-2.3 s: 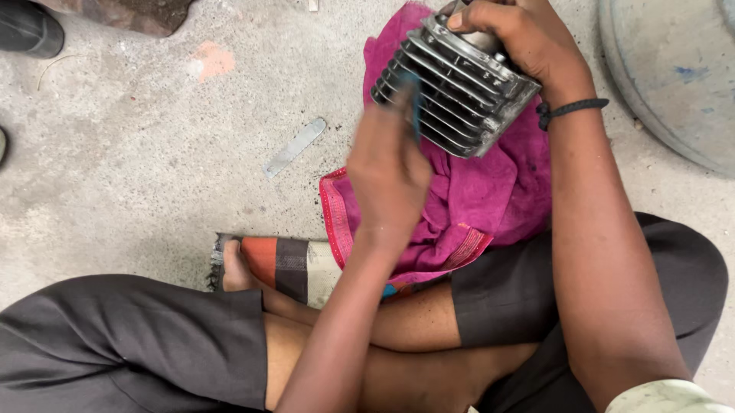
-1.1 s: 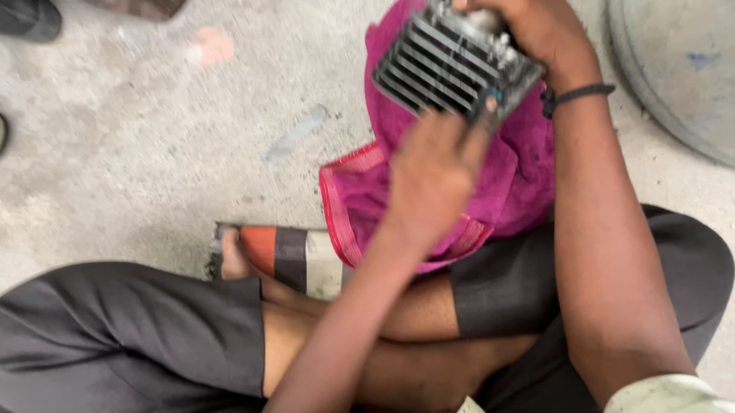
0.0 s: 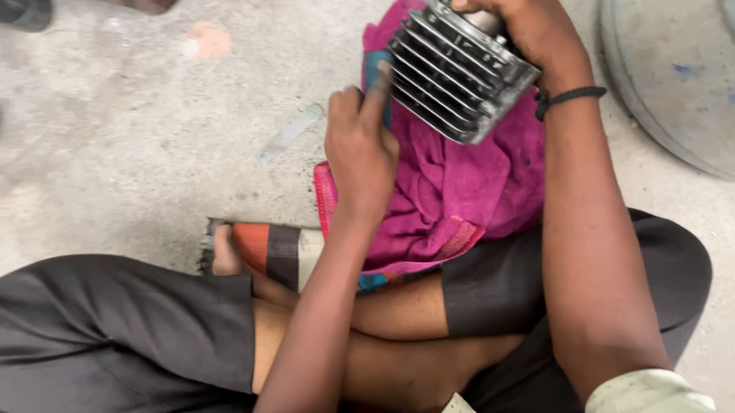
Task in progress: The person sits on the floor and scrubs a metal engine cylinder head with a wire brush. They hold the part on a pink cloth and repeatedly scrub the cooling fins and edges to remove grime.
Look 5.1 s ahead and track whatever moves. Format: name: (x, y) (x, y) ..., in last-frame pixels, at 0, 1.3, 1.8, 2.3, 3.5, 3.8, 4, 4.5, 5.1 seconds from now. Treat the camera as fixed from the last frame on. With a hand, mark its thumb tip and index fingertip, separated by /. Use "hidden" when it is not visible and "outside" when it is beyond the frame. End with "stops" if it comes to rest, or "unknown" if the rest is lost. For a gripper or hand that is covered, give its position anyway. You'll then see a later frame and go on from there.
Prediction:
finned metal engine cylinder: (462, 70) (451, 67) (448, 66) (447, 77) (440, 83) stops
small blue-backed sandpaper piece: (378, 83) (361, 82) (419, 101) (392, 108) (398, 97) (369, 85) hidden hidden hidden
left hand: (370, 129)/(382, 63) (354, 120)/(366, 66) (408, 132)/(405, 67) (353, 123)/(402, 87) (378, 124)/(387, 103) (373, 114)/(375, 107) (377, 130)/(384, 113) (359, 113)/(368, 98) (354, 113)/(369, 91)
right hand: (467, 0)/(461, 10) outside/(451, 0) (451, 9)/(449, 1) (437, 27)/(441, 6) (423, 39)/(433, 16) (421, 50)/(430, 15) (419, 54)/(425, 19) (421, 50)/(426, 14) (421, 46)/(424, 11)

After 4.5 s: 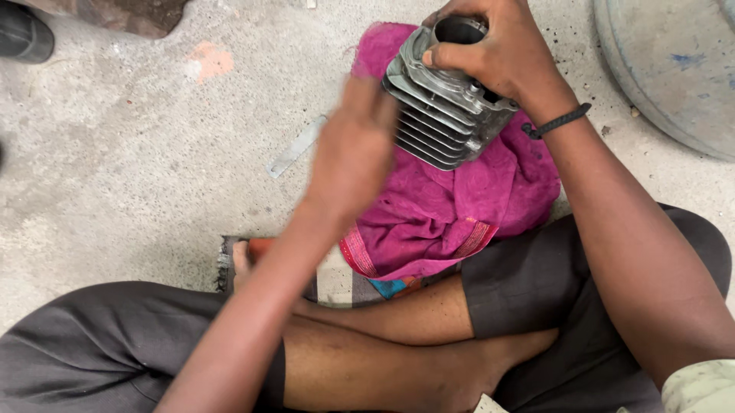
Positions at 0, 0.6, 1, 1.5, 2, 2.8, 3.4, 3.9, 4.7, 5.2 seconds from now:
small blue-backed sandpaper piece: hidden hidden hidden (393, 105) (394, 112) hidden hidden (384, 119) hidden hidden
left hand: (378, 131)/(386, 116) (373, 131)/(387, 109) (379, 121)/(387, 106) (393, 138)/(401, 119) (408, 117)/(396, 114) (402, 121)/(401, 112) (397, 135)/(405, 112) (382, 137)/(371, 135) (392, 126)/(397, 109) (405, 128)/(407, 117)
right hand: (434, 65)/(436, 29) (434, 61)/(434, 26) (430, 60)/(434, 30) (429, 60)/(437, 27) (434, 61)/(436, 29) (428, 65)/(434, 33) (431, 63)/(433, 31) (444, 51)/(441, 24) (434, 50)/(436, 26) (430, 64)/(434, 23)

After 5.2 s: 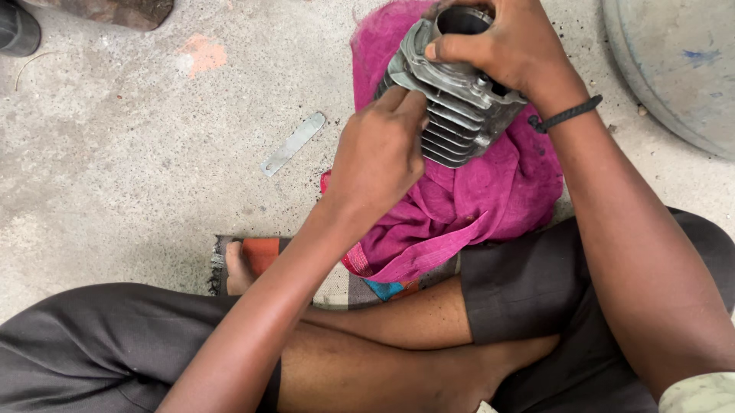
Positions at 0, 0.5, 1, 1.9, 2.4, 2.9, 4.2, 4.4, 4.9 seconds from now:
finned metal engine cylinder: (454, 87) (454, 87) (457, 82) (461, 83) (468, 84) (465, 82) (464, 83) (461, 87) (472, 128)
small blue-backed sandpaper piece: hidden (401, 108) hidden hidden hidden hidden (379, 66) (381, 72) (391, 95)
left hand: (407, 123)/(410, 111) (410, 112)/(400, 108) (415, 114)/(417, 106) (403, 108)/(410, 91) (403, 128)/(415, 93) (406, 116)/(417, 94) (373, 68)/(379, 61) (378, 82)/(387, 74) (386, 100)/(401, 99)
right hand: (433, 56)/(438, 14) (432, 47)/(438, 22) (438, 42)/(443, 16) (442, 41)/(440, 11) (449, 48)/(452, 8) (445, 42)/(444, 14) (453, 43)/(445, 7) (449, 43)/(449, 9) (480, 70)/(463, 67)

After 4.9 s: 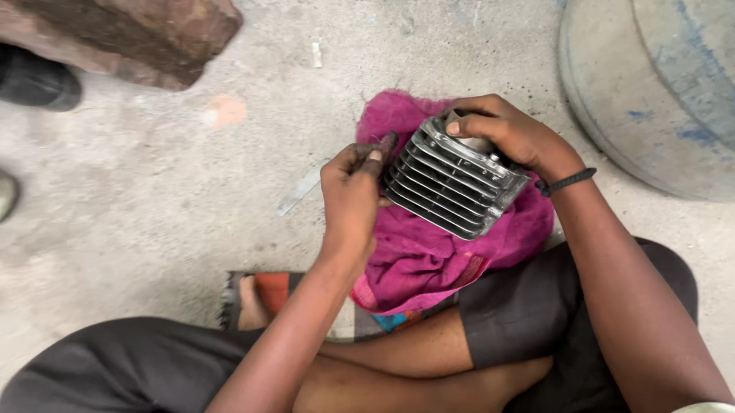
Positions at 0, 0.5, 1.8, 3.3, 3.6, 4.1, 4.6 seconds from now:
small blue-backed sandpaper piece: (382, 150) (376, 128) (412, 150) (408, 190) (419, 192) (431, 199) (412, 189)
left hand: (378, 154)/(391, 154) (360, 135)/(369, 136) (426, 185)/(419, 122) (390, 204)/(410, 185) (405, 219)/(421, 190) (420, 229)/(427, 213) (395, 218)/(408, 202)
right hand: (457, 128)/(443, 125) (445, 131)/(434, 127) (446, 125)/(434, 124) (428, 141)/(423, 128) (426, 145)/(421, 130) (425, 148)/(421, 134) (422, 142)/(418, 126)

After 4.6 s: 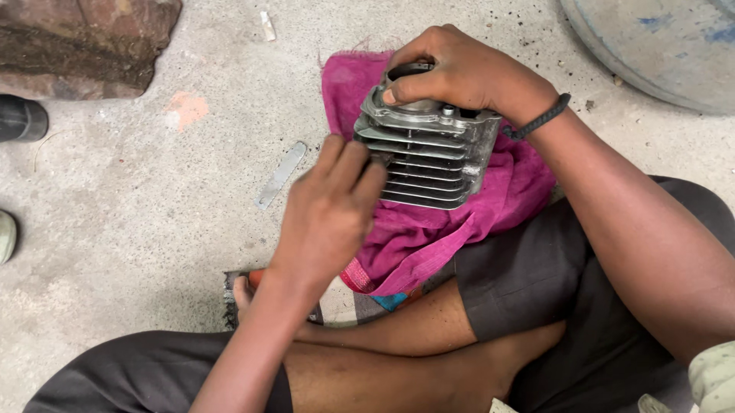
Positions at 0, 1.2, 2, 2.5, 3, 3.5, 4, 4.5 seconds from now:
small blue-backed sandpaper piece: (380, 161) hidden hidden hidden hidden hidden (288, 119) (326, 102)
left hand: (366, 196)/(376, 176) (391, 196)/(397, 168) (390, 187)/(394, 170) (391, 185)/(395, 173) (391, 191)/(394, 177) (386, 182)/(392, 168) (290, 145)/(297, 113) (316, 117)/(310, 116)
right hand: (391, 101)/(391, 81) (391, 108)/(390, 86) (391, 101)/(388, 85) (388, 105)/(389, 84) (394, 98)/(393, 82) (397, 101)/(393, 88) (399, 91)/(394, 80) (383, 97)/(378, 72)

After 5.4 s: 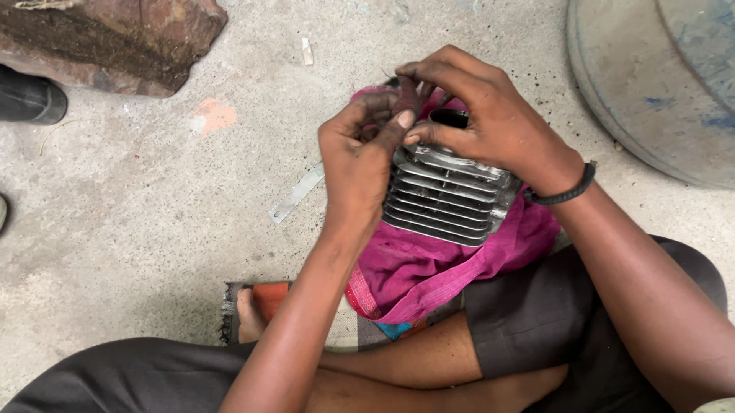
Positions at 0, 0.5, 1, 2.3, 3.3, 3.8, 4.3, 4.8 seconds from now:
finned metal engine cylinder: (450, 182) (446, 180) (449, 182) (461, 175) (455, 179) (461, 172) (458, 158) (463, 166)
small blue-backed sandpaper piece: (405, 99) (402, 100) (395, 100) (400, 170) hidden hidden (416, 140) hidden
left hand: (407, 115)/(404, 103) (401, 110)/(383, 78) (399, 111)/(392, 102) (383, 211)/(414, 178) (413, 226)/(424, 200) (418, 216)/(434, 191) (400, 177)/(432, 152) (411, 186)/(442, 168)
right hand: (409, 146)/(403, 76) (417, 121)/(414, 92) (413, 118)/(410, 90) (415, 100)/(417, 102) (404, 123)/(411, 110) (406, 125)/(412, 114) (433, 105)/(438, 85) (428, 102)/(433, 100)

